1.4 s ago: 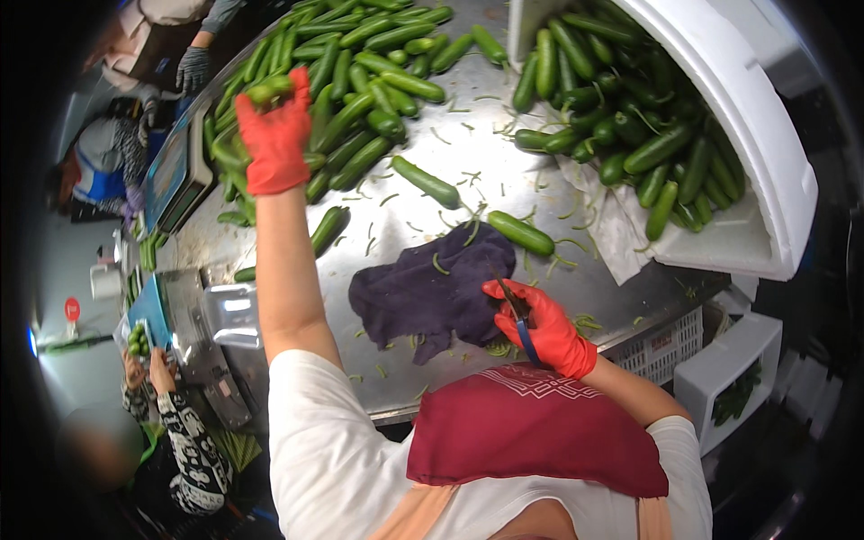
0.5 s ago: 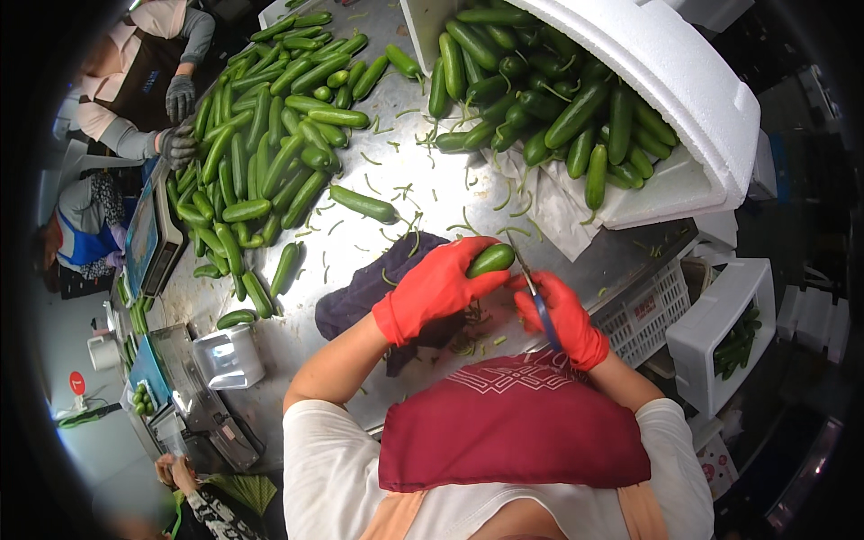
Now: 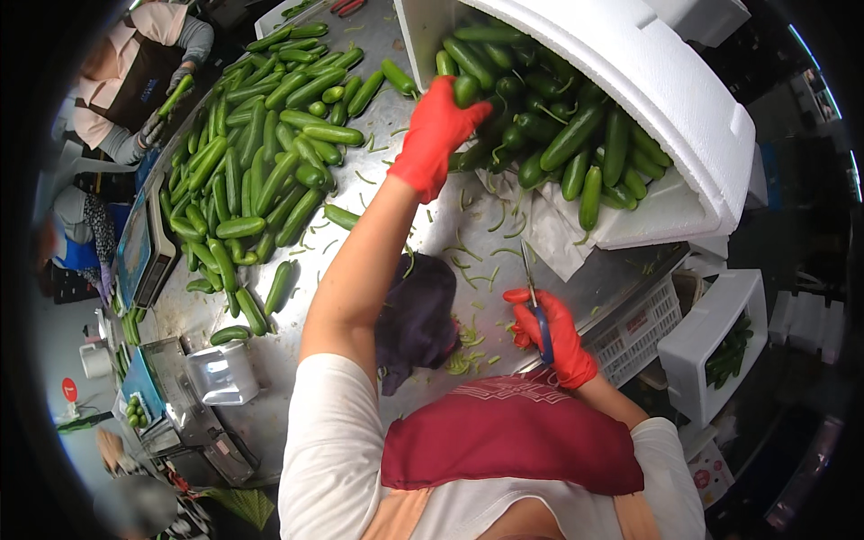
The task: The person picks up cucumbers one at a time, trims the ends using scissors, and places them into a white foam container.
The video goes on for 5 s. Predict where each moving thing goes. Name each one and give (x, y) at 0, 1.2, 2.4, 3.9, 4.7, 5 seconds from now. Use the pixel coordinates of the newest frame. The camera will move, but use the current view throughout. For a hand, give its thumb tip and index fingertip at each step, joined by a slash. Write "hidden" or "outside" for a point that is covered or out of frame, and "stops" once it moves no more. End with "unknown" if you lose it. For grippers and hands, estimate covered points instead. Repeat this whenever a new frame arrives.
blue-handled scissors: (535, 305) (528, 301) (555, 275) (548, 305) (551, 261) (518, 269)
green cucumber: (464, 92) (454, 294) hidden hidden hidden hidden
green cucumber: (447, 70) (480, 283) hidden hidden hidden hidden
pair of green cucumbers: hidden hidden hidden (475, 222) (468, 257) (462, 265)
green cucumber: hidden hidden hidden (490, 199) (418, 190) (418, 190)
left hand: (480, 104)/(449, 83) (477, 288)/(495, 243) (526, 177)/(543, 116) (481, 195)/(472, 165) (475, 270)/(456, 213) (494, 289)/(461, 224)
right hand: (518, 311)/(512, 300) (502, 314)/(505, 275) (537, 279)/(527, 269) (527, 308)/(522, 295) (514, 262)/(508, 238) (487, 275)/(482, 243)

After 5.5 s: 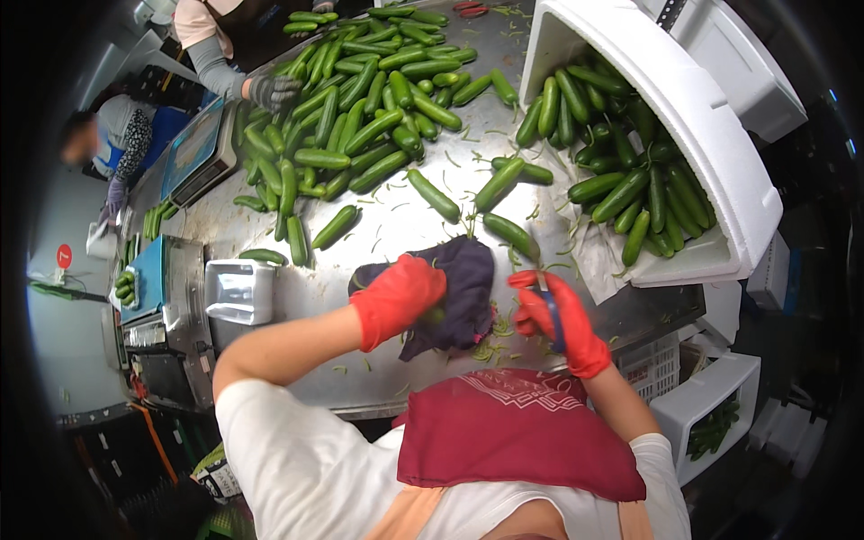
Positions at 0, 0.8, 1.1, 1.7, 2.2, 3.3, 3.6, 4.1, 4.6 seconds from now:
blue-handled scissors: (548, 297) (491, 271) (492, 269) (513, 307) (514, 307) (535, 290) (535, 289) (573, 293) (580, 297)
dark purple cloth: (445, 290) (433, 296) (429, 294) (414, 298) stops
pair of green cucumbers: (429, 300) (431, 312) (432, 305) (449, 259) (463, 265) (475, 270) (480, 272) hidden hidden
green cucumber: (498, 184) (498, 184) (498, 184) (498, 184) (498, 184) (498, 184) (498, 184) (498, 184) (525, 203)
left hand: (423, 299)/(435, 281) (423, 318)/(441, 277) (436, 318)/(440, 273) (421, 236)/(469, 225) (442, 241)/(481, 235) (456, 248)/(484, 234) (482, 256)/(498, 236) (350, 98)/(374, 94) (516, 221)/(525, 183)
right hand: (520, 295)/(513, 284) (473, 273)/(469, 270) (474, 279)/(467, 272) (505, 311)/(510, 285) (511, 310)/(515, 284) (512, 295)/(510, 278) (511, 290)/(510, 273) (552, 291)/(544, 277) (559, 300)/(554, 284)

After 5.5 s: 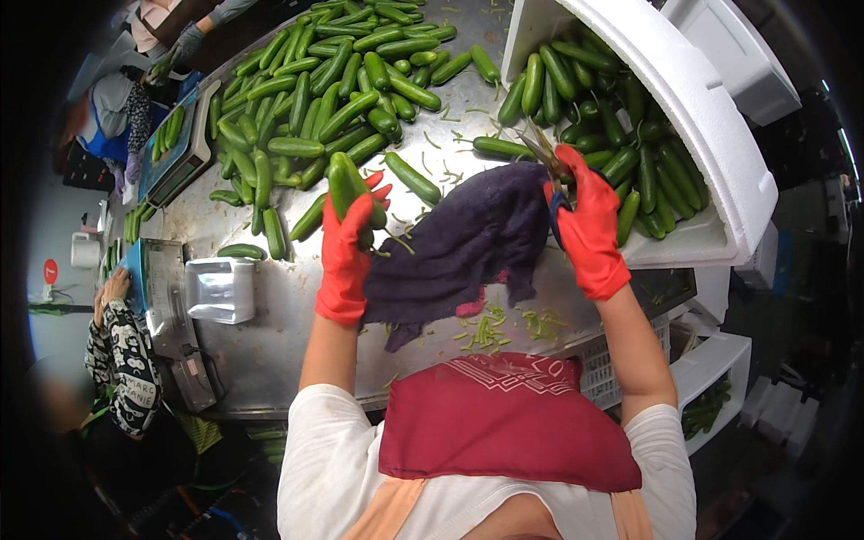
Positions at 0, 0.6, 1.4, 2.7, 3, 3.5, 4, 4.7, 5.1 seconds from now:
blue-handled scissors: (556, 175) (543, 283) (544, 285) (522, 245) (534, 239) (501, 212) (518, 185) (515, 218) (528, 221)
dark purple cloth: (462, 246) (438, 252) (438, 252) (437, 241) (442, 246) (435, 246) (454, 244) (432, 253) (432, 253)
green cucumber: (350, 189) (450, 207) (523, 216) (486, 230) (478, 231) (467, 231) (425, 250) hidden hidden
green cucumber: (351, 216) (433, 224) (504, 227) (480, 253) (462, 295) (464, 251) (421, 271) hidden hidden
green cucumber: (412, 178) (412, 178) (412, 178) (412, 178) (412, 178) (412, 178) (412, 178) (406, 182) (458, 144)
left hand: (362, 200)/(351, 170) (424, 197)/(464, 183) (499, 198)/(529, 197) (473, 245)/(488, 206) (452, 278)/(476, 257) (446, 238)/(463, 212) (406, 256)/(426, 229) (395, 184)/(417, 156) (464, 161)/(453, 138)
right hand: (545, 191)/(554, 159) (519, 281)/(530, 252) (536, 285)/(547, 260) (505, 247)/(504, 242) (515, 241)/(514, 244) (486, 215)/(482, 215) (505, 188)/(496, 191) (504, 230)/(497, 214) (510, 233)/(504, 214)

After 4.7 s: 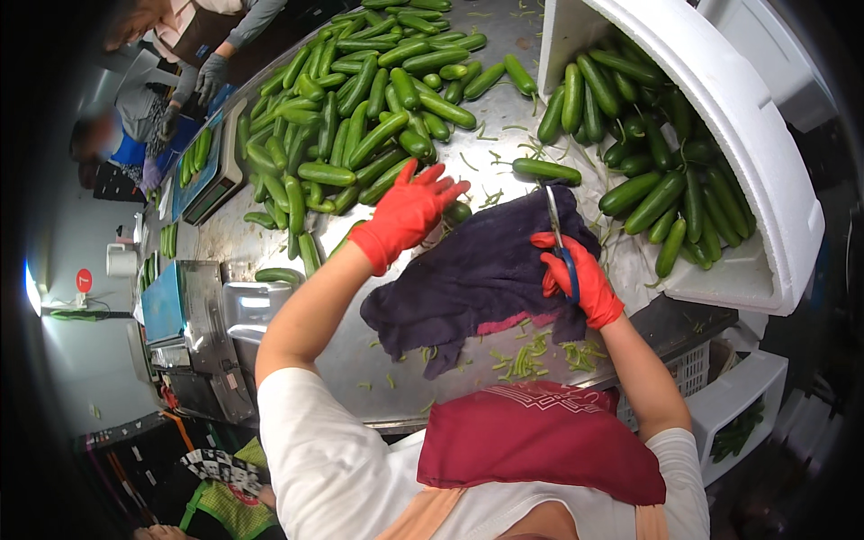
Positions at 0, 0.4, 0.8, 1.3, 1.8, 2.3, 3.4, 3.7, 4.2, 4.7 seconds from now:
blue-handled scissors: (559, 243) (573, 246) (580, 247) (562, 242) (564, 274) (578, 284) (569, 236) (568, 234) (570, 238) (551, 237)
green cucumber: (445, 207) (501, 164) (546, 150) (525, 240) (499, 256) (500, 259) (293, 135) (295, 134) (311, 129) (300, 99)
green cucumber: (547, 171) (547, 171) (548, 178) (547, 222) (529, 254) (526, 267) (316, 123) (318, 119) (330, 112) (307, 89)
left hand: (433, 207)/(455, 178) (505, 184)/(493, 157) (552, 169)/(539, 150) (524, 263)/(535, 236) (531, 280)/(540, 245) (519, 291)/(520, 262) (309, 117)/(324, 109) (293, 115)/(324, 103) (314, 110)/(343, 97) (294, 95)/(305, 85)
right hand: (547, 255)/(541, 238) (553, 258)/(548, 238) (559, 257)/(551, 236) (534, 251)/(538, 224) (533, 286)/(543, 248) (559, 305)/(559, 280) (548, 238)/(548, 245) (550, 239)/(549, 245) (552, 242)/(549, 245) (537, 247)/(534, 243)

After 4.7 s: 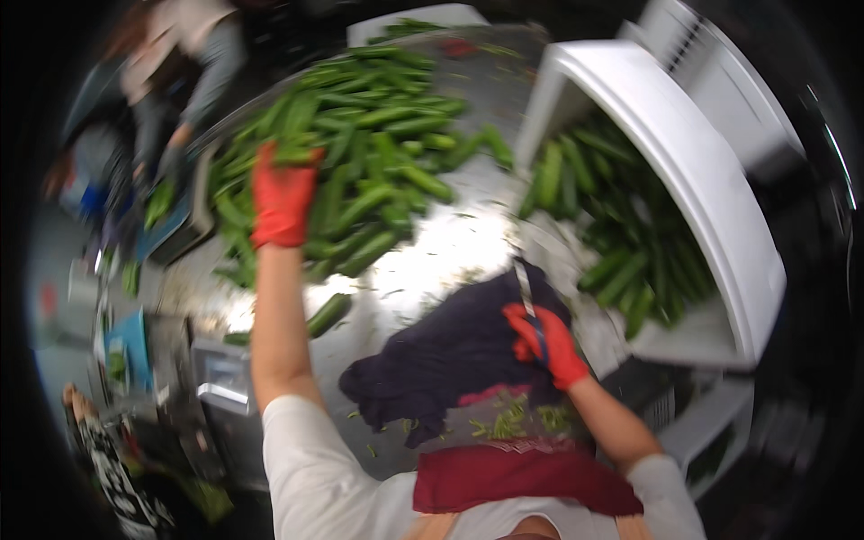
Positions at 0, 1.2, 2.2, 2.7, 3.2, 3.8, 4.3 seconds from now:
blue-handled scissors: (529, 310) (603, 365) (641, 370) (628, 368) (589, 401) (593, 397) (587, 372)
green cucumber: hidden (595, 259) (582, 394) (577, 391) (524, 372) (583, 271) (529, 299)
green cucumber: hidden (593, 269) (593, 269) (593, 269) (593, 269) (607, 265) (557, 287)
left hand: (282, 144)/(294, 134) (601, 285)/(618, 244) (498, 403)/(502, 401) (533, 425)/(558, 384) (534, 395)/(539, 365) (584, 287)/(574, 263) (540, 274)/(559, 267)
right hand: (516, 321)/(512, 315) (587, 361)/(583, 348) (613, 369)/(626, 341) (599, 370)/(619, 341) (569, 404)/(573, 374) (579, 399)/(570, 392) (567, 383)/(588, 357)

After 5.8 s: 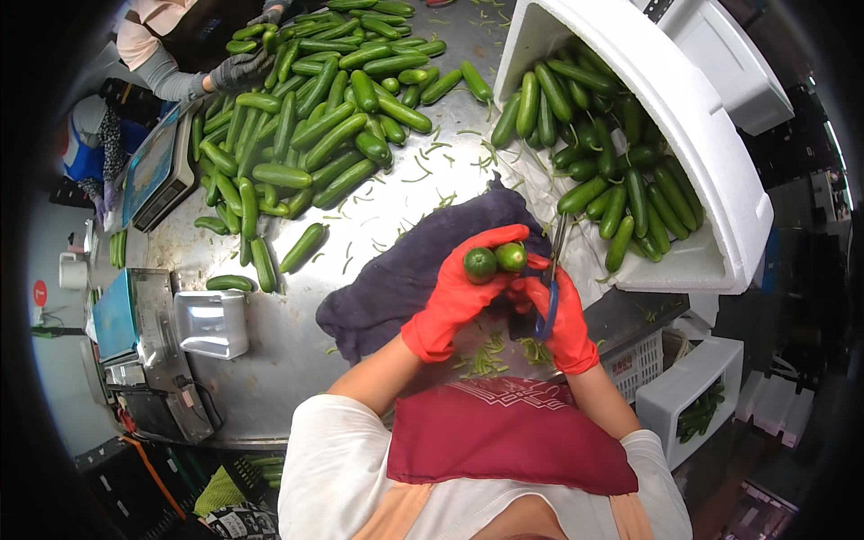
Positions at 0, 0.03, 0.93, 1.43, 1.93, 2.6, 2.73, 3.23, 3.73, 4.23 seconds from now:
blue-handled scissors: (551, 277) (548, 275) (542, 319) (565, 337) (562, 333) (558, 329) (560, 328) (558, 289) (553, 313) (555, 321)
pair of green cucumbers: hidden hidden hidden hidden (586, 207) (569, 190) (565, 202) (519, 247) (514, 254) (484, 225)
left hand: (513, 277)/(514, 228) (510, 275)/(511, 227) (530, 169)/(536, 153) (613, 208)/(651, 206) (567, 225)/(574, 204) (574, 214)/(567, 182) (566, 225)/(566, 200) (518, 237)/(544, 232) (511, 239)/(536, 235) (510, 248)/(496, 210)
right hand: (527, 287)/(527, 263) (526, 288)/(525, 265) (518, 326)/(525, 292) (546, 339)/(554, 312) (545, 337)/(550, 313) (542, 332)/(544, 309) (542, 333)/(547, 307) (560, 302)/(573, 270) (553, 319)/(563, 292) (538, 327)/(549, 298)

